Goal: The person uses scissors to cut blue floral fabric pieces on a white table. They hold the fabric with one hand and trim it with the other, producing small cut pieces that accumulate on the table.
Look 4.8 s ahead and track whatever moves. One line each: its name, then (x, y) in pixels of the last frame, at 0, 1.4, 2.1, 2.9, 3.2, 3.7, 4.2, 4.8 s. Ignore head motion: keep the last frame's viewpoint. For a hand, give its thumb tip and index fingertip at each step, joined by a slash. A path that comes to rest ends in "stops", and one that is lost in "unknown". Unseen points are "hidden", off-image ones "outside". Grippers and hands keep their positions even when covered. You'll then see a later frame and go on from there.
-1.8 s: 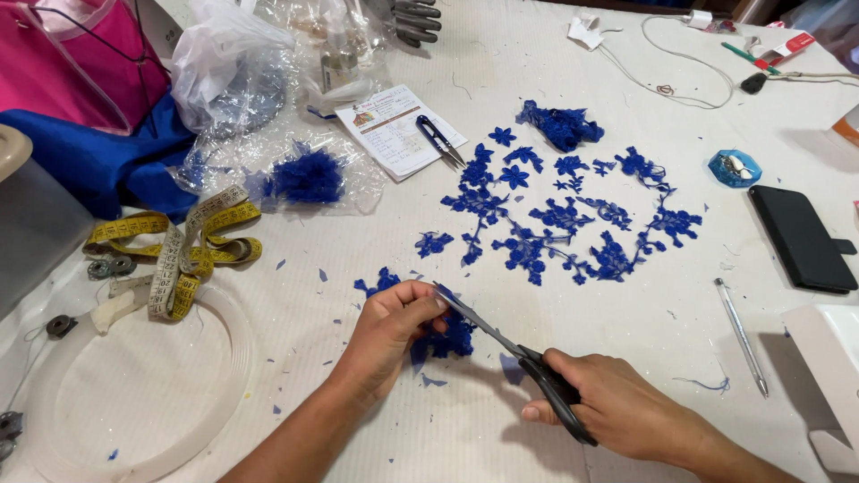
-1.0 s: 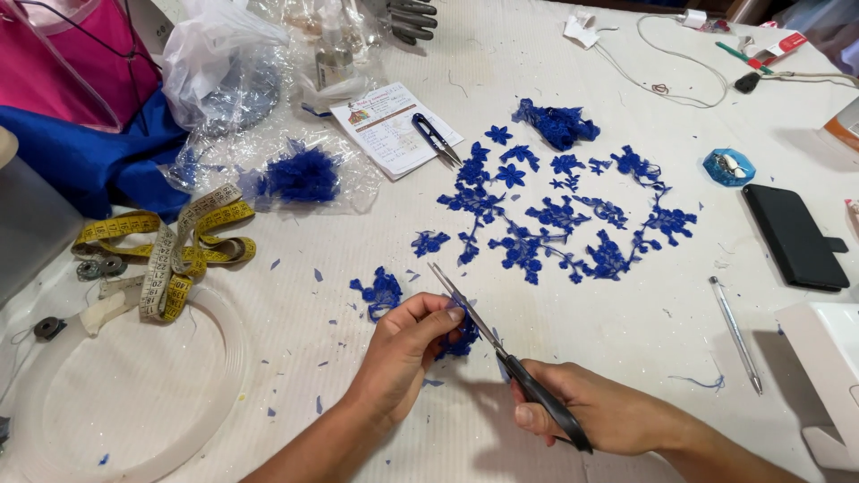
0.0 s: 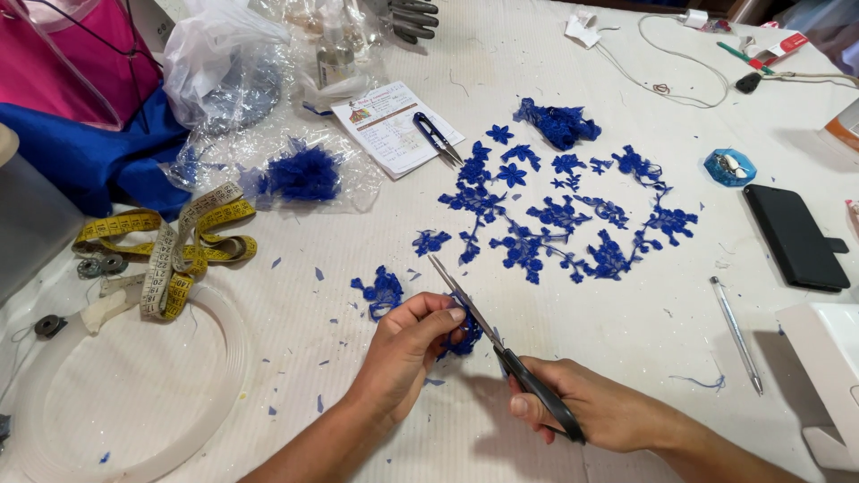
black-handled scissors: (503, 353) (511, 353) (515, 350) (536, 359) (534, 358) (536, 357) (538, 354) (539, 350)
blue floral lace piece: (459, 331) (440, 333) (438, 325) (429, 330) stops
left hand: (463, 312)/(458, 313) (454, 314)/(440, 306) (437, 292)/(433, 293) (427, 300)/(416, 302) (427, 301)/(415, 303) (428, 301)/(416, 305) (428, 302)/(414, 307) (424, 296)/(411, 298)
right hand: (506, 399)/(517, 406) (512, 396)/(521, 405) (517, 392)/(525, 403) (564, 413)/(586, 407) (556, 412)/(579, 403) (553, 411)/(582, 398) (553, 412)/(584, 395) (560, 409)/(584, 397)

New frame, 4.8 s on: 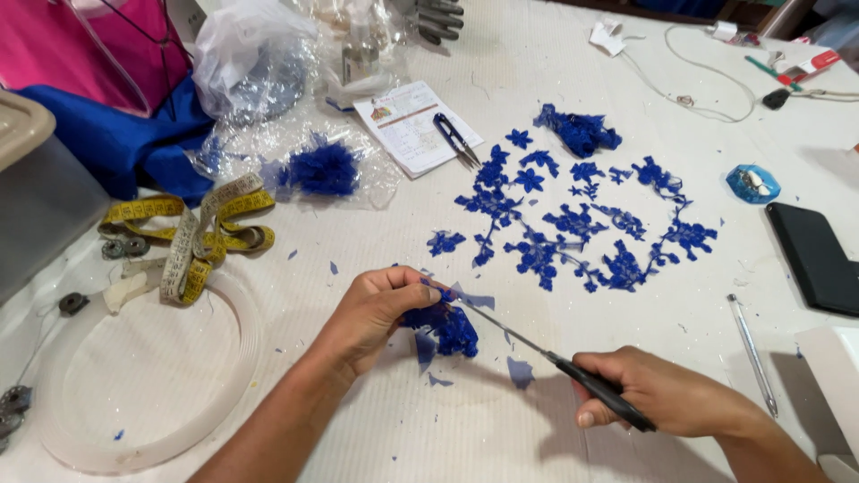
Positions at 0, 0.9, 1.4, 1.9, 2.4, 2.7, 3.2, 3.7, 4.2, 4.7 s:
black-handled scissors: (550, 357) (535, 357) (535, 358) (533, 357) (535, 357) (542, 359) (569, 374) (543, 375) stops
blue floral lace piece: (444, 326) (445, 319) (446, 320) (444, 321) (444, 322) (444, 322) (414, 370) (412, 377) stops
left hand: (438, 296)/(426, 297) (439, 282)/(427, 282) (439, 282)/(429, 284) (438, 287)/(429, 289) (438, 289)/(428, 290) (437, 287)/(432, 288) (417, 354)/(433, 360) (414, 376)/(414, 376) stops
right hand: (570, 418)/(595, 408) (547, 407)/(562, 406) (547, 406)/(560, 405) (548, 411)/(568, 408) (549, 413)/(571, 409) (566, 413)/(577, 410) (609, 430)/(604, 407) (584, 424)/(594, 404) stops

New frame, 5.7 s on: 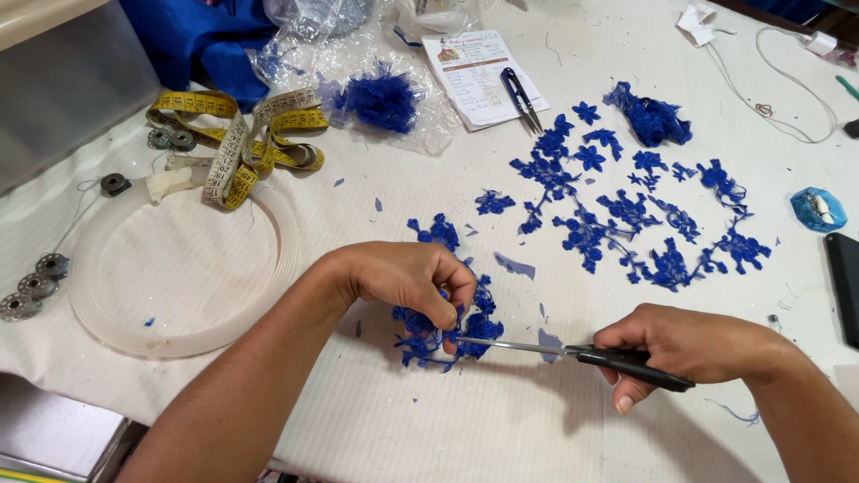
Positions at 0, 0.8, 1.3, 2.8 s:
black-handled scissors: (574, 352) (605, 339) (553, 319) (677, 359)
blue floral lace piece: (447, 326) (461, 321) (477, 298) (478, 282)
left hand: (450, 327)/(448, 321) (466, 287)/(466, 285) (489, 246)/(485, 246) (475, 220)/(469, 217)
right hand: (609, 410)/(625, 389) (637, 406)/(636, 382) (563, 371)/(560, 375) (687, 407)/(694, 398)

